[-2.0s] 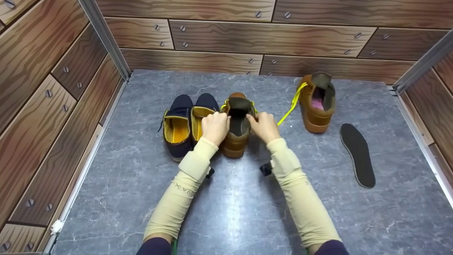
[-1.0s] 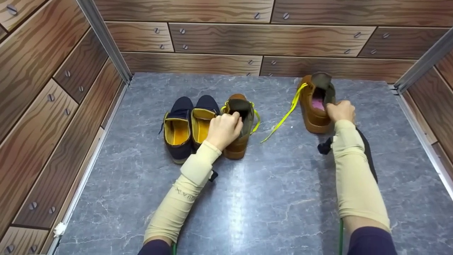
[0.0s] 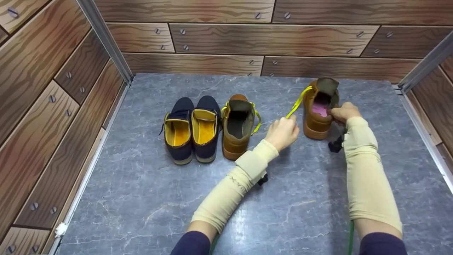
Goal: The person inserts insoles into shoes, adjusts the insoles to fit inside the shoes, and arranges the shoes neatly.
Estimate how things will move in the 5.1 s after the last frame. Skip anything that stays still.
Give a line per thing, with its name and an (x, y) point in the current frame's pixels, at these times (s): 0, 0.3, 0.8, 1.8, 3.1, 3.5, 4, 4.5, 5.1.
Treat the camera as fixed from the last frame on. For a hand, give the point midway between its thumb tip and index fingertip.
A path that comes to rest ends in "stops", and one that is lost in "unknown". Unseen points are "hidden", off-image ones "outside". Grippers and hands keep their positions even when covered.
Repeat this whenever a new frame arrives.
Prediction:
brown shoe with yellow laces: (320, 109) (317, 110) (301, 120) (271, 168) (257, 204) stops
left hand: (299, 129) (300, 127) (295, 126) (268, 177) (254, 208) (257, 188) (264, 169) (268, 170) (268, 174)
right hand: (334, 121) (333, 119) (320, 130) (289, 184) (278, 218) (289, 207) (348, 148) (354, 147) (356, 149)

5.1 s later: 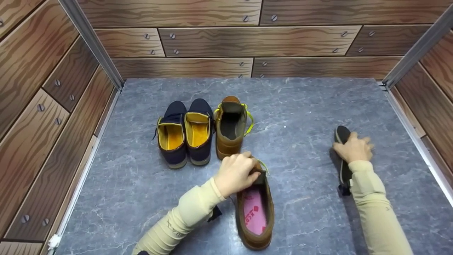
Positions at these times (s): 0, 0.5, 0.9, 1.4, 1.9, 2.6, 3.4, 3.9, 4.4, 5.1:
black insole: (345, 156) (343, 156) (335, 153) (306, 163) (295, 195) (280, 206) (273, 211) (268, 218) (257, 219) (255, 226)
left hand: (263, 173) (263, 172) (262, 171) (261, 170) (260, 168) (262, 161) (262, 164) (259, 167) (261, 168) (263, 169)
right hand: (346, 145) (342, 145) (327, 146) (297, 154) (281, 177) (271, 184) (269, 197) (270, 221) (265, 229) (257, 207)

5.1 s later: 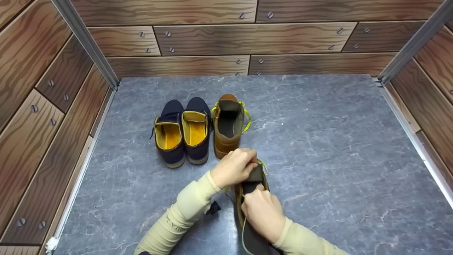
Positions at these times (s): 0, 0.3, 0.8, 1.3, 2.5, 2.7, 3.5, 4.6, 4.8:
black insole: (255, 224) (253, 219) (251, 219) (251, 219) (250, 218) (250, 211) (251, 201) (252, 198) (252, 197)
right hand: (256, 204) (256, 196) (254, 194) (254, 192) (253, 195) (254, 201) (256, 222) stops

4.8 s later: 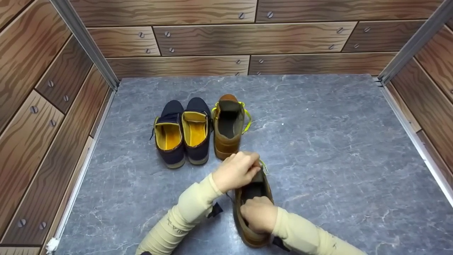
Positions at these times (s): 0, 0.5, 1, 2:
brown shoe with yellow laces: (252, 201) (252, 201) (257, 200) (269, 130)
black insole: (253, 198) (254, 210) (258, 206) (270, 133)
left hand: (264, 169) (249, 182) (250, 193) (265, 128)
right hand: (257, 221) (265, 193) (278, 192) (289, 127)

